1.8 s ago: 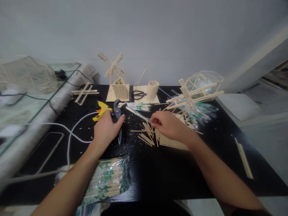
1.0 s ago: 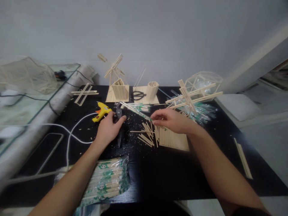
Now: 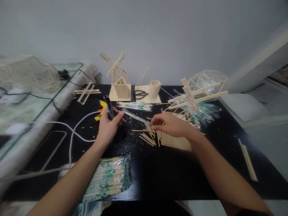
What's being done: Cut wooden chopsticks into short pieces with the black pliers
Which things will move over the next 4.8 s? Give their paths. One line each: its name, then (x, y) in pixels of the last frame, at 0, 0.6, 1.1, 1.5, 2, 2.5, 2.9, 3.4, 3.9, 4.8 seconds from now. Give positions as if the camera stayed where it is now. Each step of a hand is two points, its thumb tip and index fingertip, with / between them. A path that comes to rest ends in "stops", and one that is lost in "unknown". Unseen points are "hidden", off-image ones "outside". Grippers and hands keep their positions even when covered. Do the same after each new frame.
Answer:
black pliers: (111, 112) (113, 114) (114, 114) (114, 113) (120, 117) (121, 125) (125, 123) (117, 117) (112, 116) (121, 120)
clear and green chopstick wrapper: (139, 119) (139, 121) (140, 121) (142, 123) (147, 131) (148, 133) (150, 122) (141, 128) (143, 136) (202, 108)
wooden chopstick: (136, 118) (136, 120) (137, 120) (139, 121) (144, 129) (144, 131) (147, 119) (138, 124) (131, 124) (139, 137)
wooden chopstick: (137, 116) (136, 118) (137, 119) (139, 120) (145, 127) (145, 129) (149, 117) (139, 123) (133, 123) (141, 138)
left hand: (124, 112)/(118, 112) (126, 113)/(118, 114) (128, 115)/(120, 114) (128, 115)/(120, 114) (133, 120)/(126, 117) (132, 127)/(129, 123) (135, 127)/(130, 123) (131, 119)/(124, 117) (128, 116)/(117, 116) (135, 122)/(126, 121)
right hand: (152, 128)/(152, 128) (153, 129)/(153, 129) (153, 130)/(153, 130) (155, 133)/(156, 133) (163, 143)/(164, 145) (163, 147)/(164, 147) (157, 140)/(159, 138) (150, 143)/(150, 142) (154, 152)/(155, 152) (208, 110)/(211, 108)

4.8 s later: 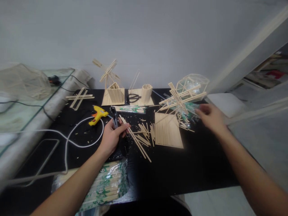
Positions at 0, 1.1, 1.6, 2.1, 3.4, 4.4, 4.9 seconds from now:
black pliers: (116, 123) (121, 124) (119, 123) (119, 122) (131, 131) (128, 122) (127, 119)
wooden chopstick: (134, 138) (144, 142) (173, 133) (173, 136) (150, 119) (152, 117) (152, 122)
wooden chopstick: (136, 139) (145, 140) (171, 127) (170, 126) hidden hidden hidden
left hand: (130, 124)/(121, 123) (134, 126)/(126, 126) (130, 125)/(126, 124) (128, 120)/(129, 117) (138, 132)/(131, 136) (131, 125)/(126, 130) (129, 123)/(125, 124)
right hand: (196, 109)/(198, 108) (148, 152)/(149, 153) (181, 143)/(181, 147) (173, 139)/(171, 137) (149, 118)/(145, 126) (147, 111)/(143, 108) (145, 115)/(139, 116)

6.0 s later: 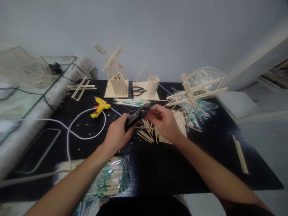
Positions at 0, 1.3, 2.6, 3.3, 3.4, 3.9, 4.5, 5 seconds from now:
left hand: (135, 123)/(132, 123) (132, 124)/(129, 127) stops

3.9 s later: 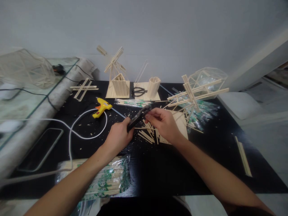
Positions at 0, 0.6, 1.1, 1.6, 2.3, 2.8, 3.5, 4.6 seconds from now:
wooden chopstick: (160, 121) (160, 121) (160, 121) (159, 122) (160, 121) (160, 121) (162, 120) (159, 127)
left hand: (131, 126)/(131, 128) (131, 126)/(131, 128) (131, 126)/(131, 127) (132, 123)/(131, 126) (132, 123)/(129, 125) (131, 124)/(128, 124) (134, 124)/(129, 127) (131, 126)/(129, 120)
right hand: (145, 116)/(147, 118) (145, 116)/(147, 118) (145, 115)/(147, 118) (145, 114)/(146, 116) (149, 109)/(147, 113) (147, 114)/(145, 112) (150, 114)/(148, 110) (144, 121)/(144, 119)

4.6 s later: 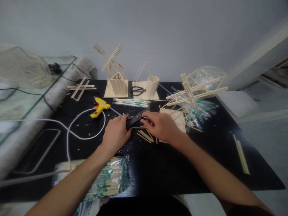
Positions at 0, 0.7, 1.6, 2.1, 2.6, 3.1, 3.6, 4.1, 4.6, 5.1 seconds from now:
black pliers: (134, 120) (130, 114) (134, 117) (135, 118) (132, 117) (121, 110) (99, 107) (108, 106) (111, 106) (113, 106)
wooden chopstick: (158, 127) (159, 124) (160, 127) (160, 129) (160, 131) (131, 123) (126, 113) (128, 120) (130, 125) (130, 126)
short chopstick piece: hidden hidden hidden hidden hidden hidden hidden (145, 124) (137, 130) (137, 142)
left hand: (129, 125)/(128, 119) (129, 120)/(126, 119) (130, 124)/(128, 121) (129, 126)/(127, 125) (134, 122)/(129, 127) (133, 116)/(132, 123) (117, 107)/(116, 108) (126, 111)/(122, 115) (127, 112)/(123, 117) (127, 111)/(124, 115)
right hand: (143, 120)/(142, 119) (148, 112)/(147, 118) (145, 113)/(147, 120) (144, 114)/(148, 122) (145, 114)/(143, 117) (150, 106)/(154, 109) (145, 113)/(148, 119) (148, 125)/(145, 126) (133, 135)/(135, 134) (132, 142)/(131, 141)

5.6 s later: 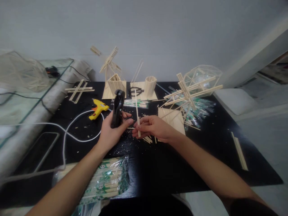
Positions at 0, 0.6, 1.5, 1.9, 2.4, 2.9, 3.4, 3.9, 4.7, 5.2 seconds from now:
black pliers: (117, 111) (131, 124) (132, 117) (133, 119) (133, 119) (133, 119) (132, 120) (127, 120) (128, 129) (128, 131)
wooden chopstick: (137, 113) (141, 109) (133, 101) (132, 104) (132, 104) (132, 104) (131, 105) (133, 110) (143, 117) (142, 113)
short chopstick piece: (139, 130) (141, 127) (145, 116) hidden hidden hidden (144, 120) (147, 125) hidden hidden
left hand: (132, 120)/(126, 118) (139, 134)/(136, 119) (133, 122)/(129, 116) (134, 124)/(131, 120) (135, 125)/(131, 122) (130, 126)/(128, 125) (126, 128)/(126, 126) (129, 121)/(124, 122) (138, 127)/(128, 135) (139, 129)/(128, 138)
right hand: (135, 128)/(135, 128) (137, 124)/(136, 124) (146, 116)/(143, 116) (147, 117)/(143, 119) (146, 119)/(143, 120) (145, 119)/(142, 121) (144, 119)/(143, 122) (149, 125)/(147, 125) (143, 116)/(138, 124) (141, 118)/(146, 123)

